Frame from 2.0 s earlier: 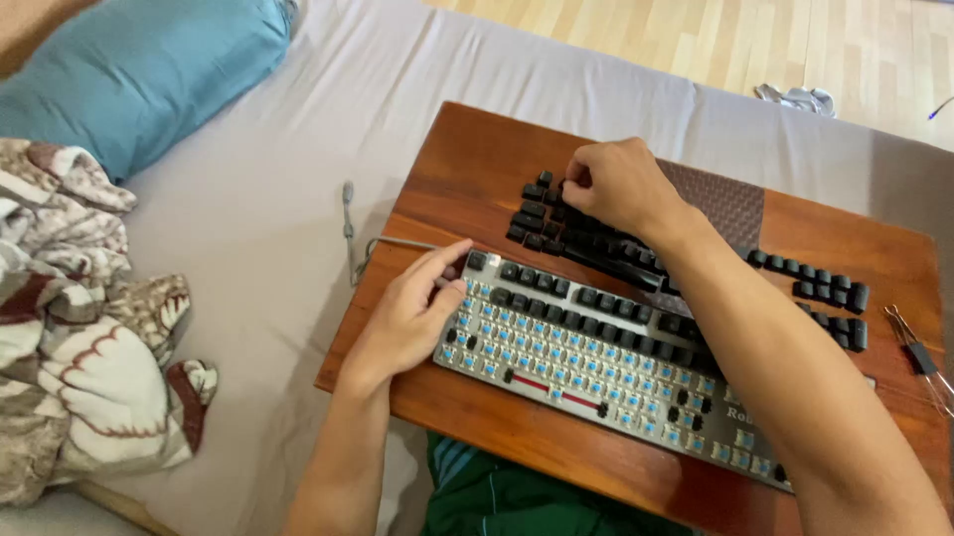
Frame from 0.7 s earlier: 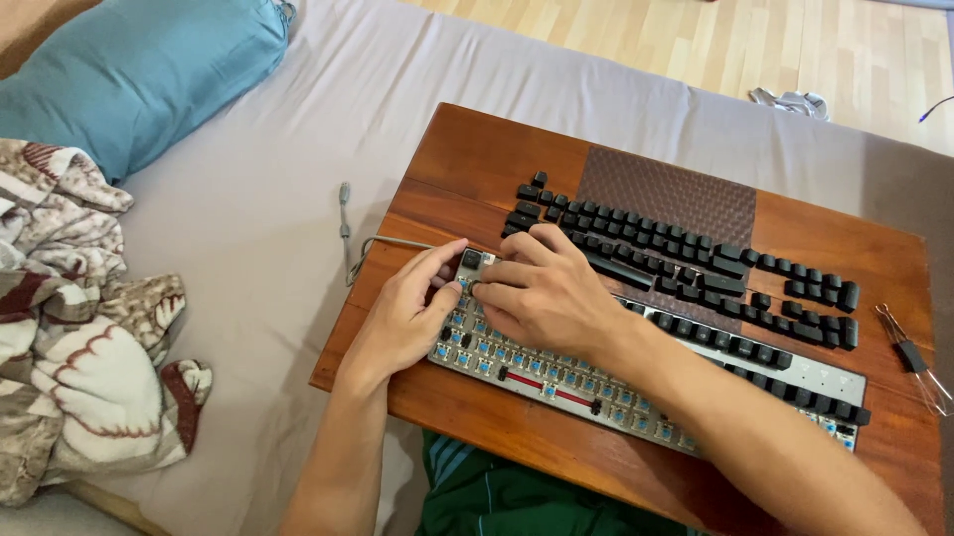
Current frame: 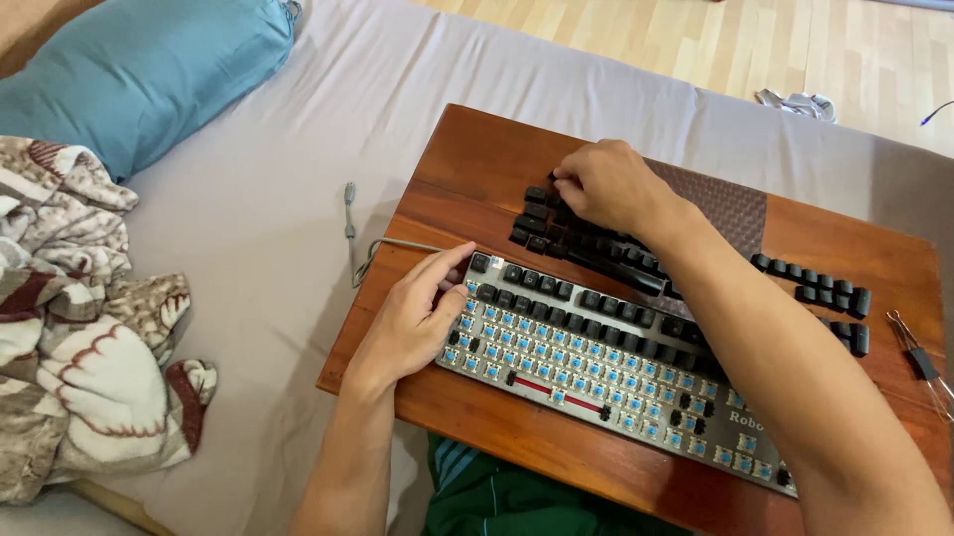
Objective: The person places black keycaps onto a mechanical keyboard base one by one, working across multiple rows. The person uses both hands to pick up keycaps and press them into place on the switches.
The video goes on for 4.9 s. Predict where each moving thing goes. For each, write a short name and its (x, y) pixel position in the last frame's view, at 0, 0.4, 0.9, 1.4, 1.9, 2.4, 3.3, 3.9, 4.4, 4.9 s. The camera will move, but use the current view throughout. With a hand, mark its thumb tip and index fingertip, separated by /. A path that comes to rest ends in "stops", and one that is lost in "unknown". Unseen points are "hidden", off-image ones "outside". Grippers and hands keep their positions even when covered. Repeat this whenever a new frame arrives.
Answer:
black keycap: (553, 179) (488, 256) (472, 278) stops
wide black keycap: (535, 194) (535, 194) (535, 194) (535, 194) (535, 194) (536, 195) (478, 304) (470, 306) stops
right hand: (560, 188)/(557, 185) (492, 259)/(488, 249) (473, 292)/(473, 291) (472, 294)/(477, 291) (472, 297)/(483, 297) (541, 199)/(540, 199) (475, 316)/(472, 307) (471, 315)/(485, 312) (470, 313)/(480, 309) (566, 208)/(556, 199)

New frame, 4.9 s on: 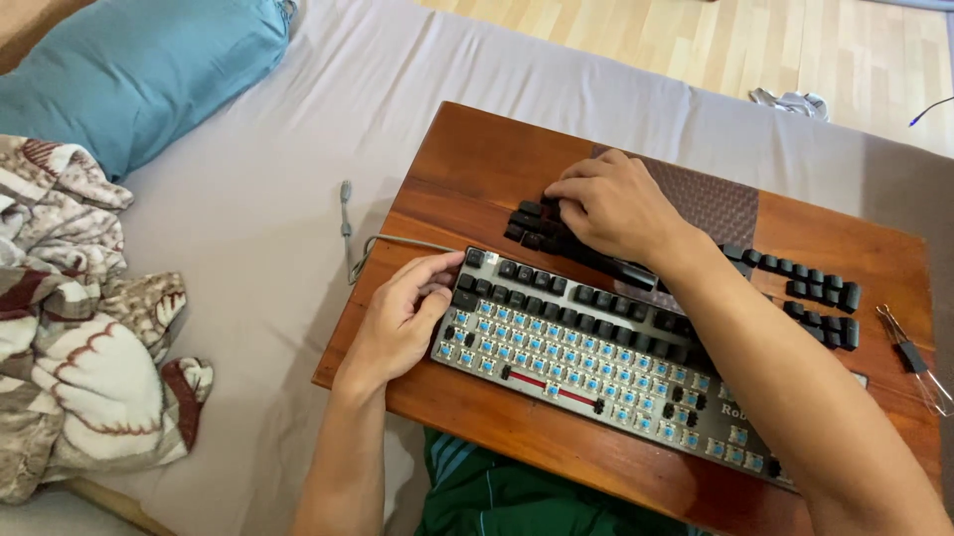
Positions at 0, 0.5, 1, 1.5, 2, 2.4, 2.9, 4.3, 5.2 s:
black keycap: (547, 199) (546, 185) (488, 308) stops
black keycap: (564, 197) (564, 197) (564, 197) (564, 197) (564, 197) (564, 197) (558, 183) (510, 305) (505, 311)
black keycap: (578, 206) (578, 206) (578, 206) (578, 206) (578, 206) (578, 206) (578, 206) (578, 206) (565, 187)
left hand: (445, 293)/(462, 258) (448, 298)/(462, 259) (480, 300)/(462, 254) (475, 299)/(464, 255) (475, 304)/(464, 255) (479, 315)/(461, 255) (481, 311)/(462, 254) (501, 314)/(467, 252) (502, 318)/(463, 251)
right hand: (559, 205)/(550, 196) (546, 190)/(551, 189) (492, 322)/(489, 315) (487, 318)/(489, 312) (499, 319)/(488, 314) (576, 206)/(561, 198) (556, 188)/(560, 189) (524, 329)/(509, 320) (568, 195)/(566, 190)

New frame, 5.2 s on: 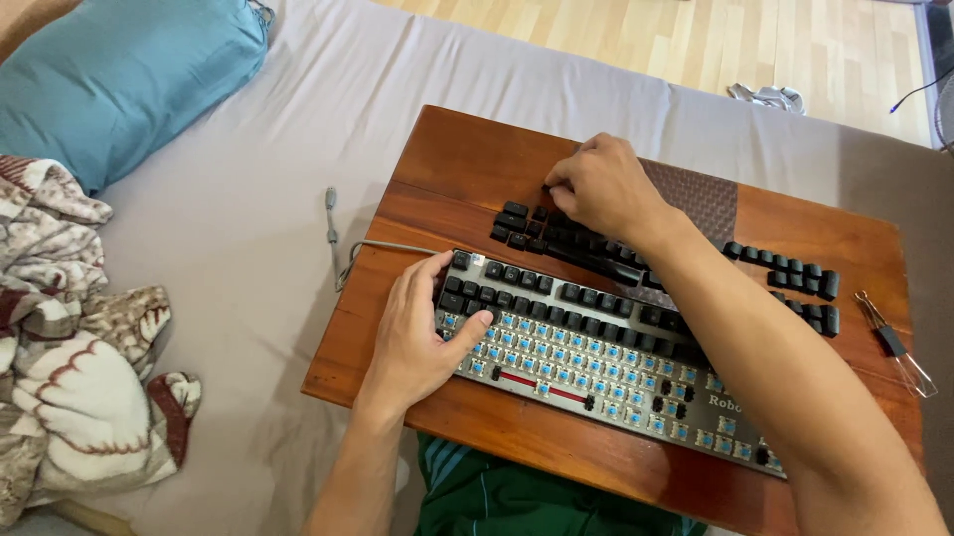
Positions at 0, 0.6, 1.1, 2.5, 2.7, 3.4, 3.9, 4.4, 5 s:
black keycap: (549, 188) (508, 316) stops
black keycap: (576, 208) (576, 208) (576, 208) (556, 195) (540, 305) (526, 322) stops
black keycap: (591, 210) (591, 210) (591, 210) (591, 210) (591, 210) (591, 210) (591, 210) (589, 204) (564, 268)
left hand: (488, 320)/(448, 255) (491, 319)/(449, 255) (491, 319)/(450, 253) (506, 335)/(448, 254) (505, 334)/(449, 254) (507, 334)/(451, 254) (517, 339)/(454, 253) (511, 337)/(451, 253) (510, 335)/(450, 251)
right hand: (551, 196)/(549, 190) (512, 328)/(514, 329) (516, 330)/(514, 330) (553, 206)/(560, 197) (539, 309)/(542, 309) (527, 333)/(534, 331) (537, 338)/(532, 326) (601, 210)/(594, 205) (569, 266)/(575, 261)

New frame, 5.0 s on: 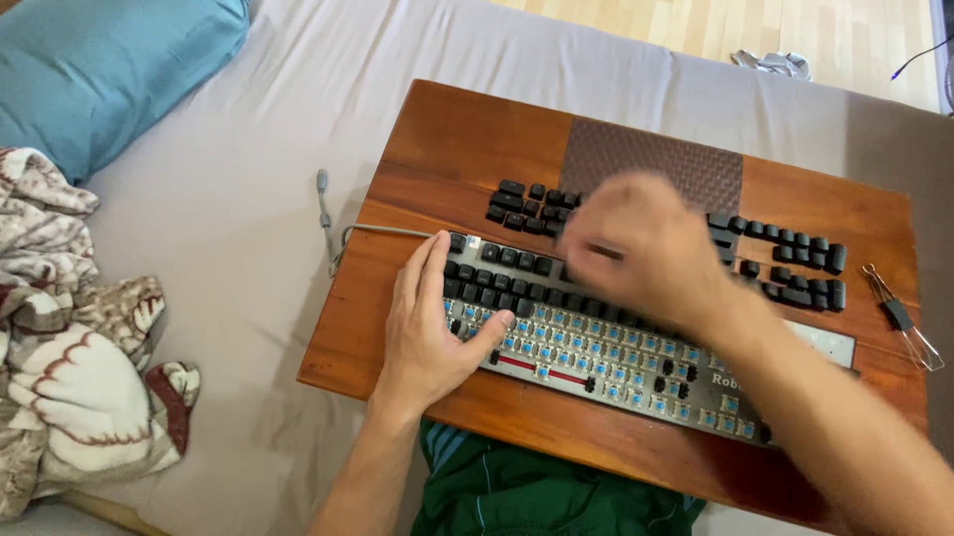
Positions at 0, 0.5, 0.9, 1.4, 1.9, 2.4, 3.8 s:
black keycap: (563, 250) (545, 310) (544, 310) (544, 313) (544, 313) (544, 313) hidden
black keycap: (607, 191) (607, 191) (607, 191) (607, 191) (605, 188) (600, 170) (588, 319)
left hand: (508, 320)/(444, 235) (508, 318)/(448, 236) (507, 318)/(447, 236) (508, 320)/(446, 236) (505, 320)/(447, 237) (511, 319)/(445, 233) (627, 194)/(629, 188)
right hand: (568, 248)/(574, 242) (538, 328)/(547, 323) (542, 329)/(546, 324) (581, 290)/(578, 301) (621, 194)/(604, 187) (600, 174)/(606, 167) (572, 329)/(572, 326)

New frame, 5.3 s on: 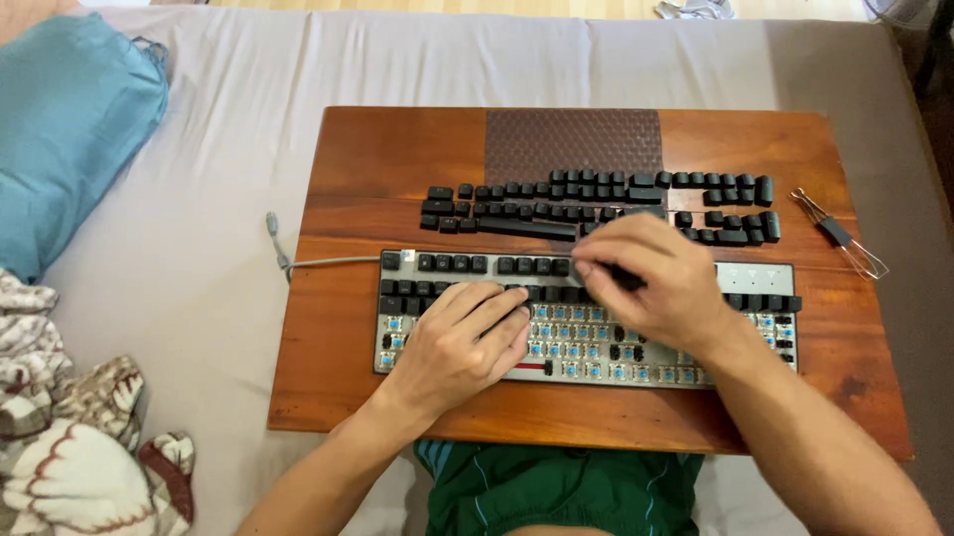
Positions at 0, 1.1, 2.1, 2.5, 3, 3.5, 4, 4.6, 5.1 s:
black keycap: (558, 176) (539, 174) (536, 308) stops
black keycap: (572, 176) (572, 176) (572, 176) (572, 176) (570, 172) (561, 185) (563, 310) stops
left hand: (528, 320)/(528, 314) (529, 322)/(528, 306) (524, 312)/(523, 307) (524, 321)/(542, 311) (524, 323)/(546, 309) (522, 319)/(534, 300) (525, 319)/(532, 295) (525, 319)/(533, 290) (562, 378)/(566, 316)
right hand: (584, 263)/(575, 255) (533, 176)/(543, 175) (541, 323)/(538, 319) (602, 261)/(591, 253) (575, 169)/(565, 164) (565, 184)/(565, 180) (562, 319)/(562, 319) (561, 320)/(562, 319) (616, 189)/(608, 182)

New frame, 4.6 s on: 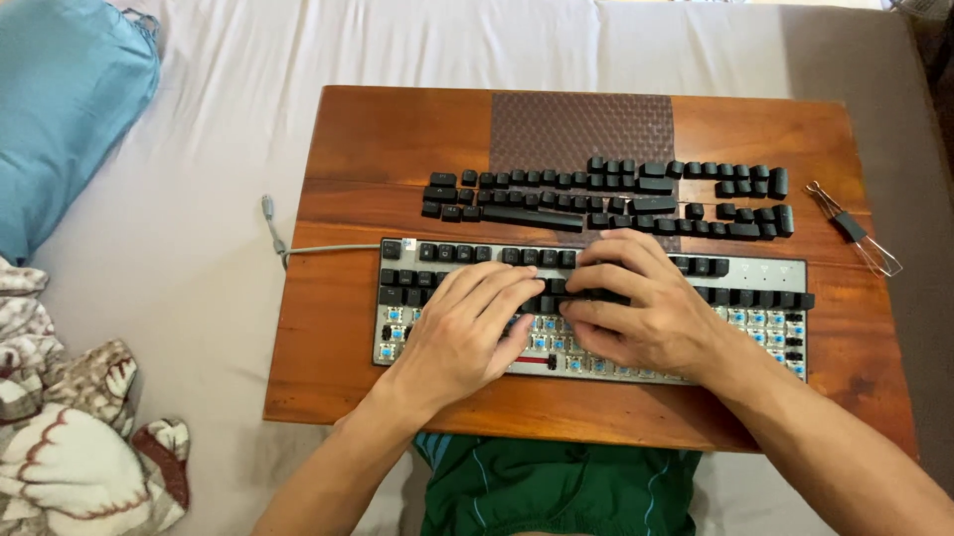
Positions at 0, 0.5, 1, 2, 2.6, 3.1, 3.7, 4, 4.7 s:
black keycap: (596, 164) (596, 164) (591, 154) (582, 304) stops
black keycap: (613, 165) (613, 165) (613, 165) (613, 165) (613, 165) (619, 163) (601, 145) (628, 278) (624, 303)
left hand: (531, 313)/(539, 283) (568, 375)/(573, 311) (564, 371)/(565, 309) (565, 360)/(559, 301) (578, 345)/(571, 298) (607, 308)/(601, 268) (591, 318)/(606, 236) (593, 324)/(598, 246) (594, 326)/(604, 247)
right hand: (568, 315)/(569, 314) (626, 179)/(618, 171) (597, 148)/(593, 152) (592, 313)/(593, 315) (601, 324)/(594, 322) (633, 168)/(614, 168) (611, 145)/(611, 151) (622, 292)/(618, 284) (621, 311)/(621, 316)

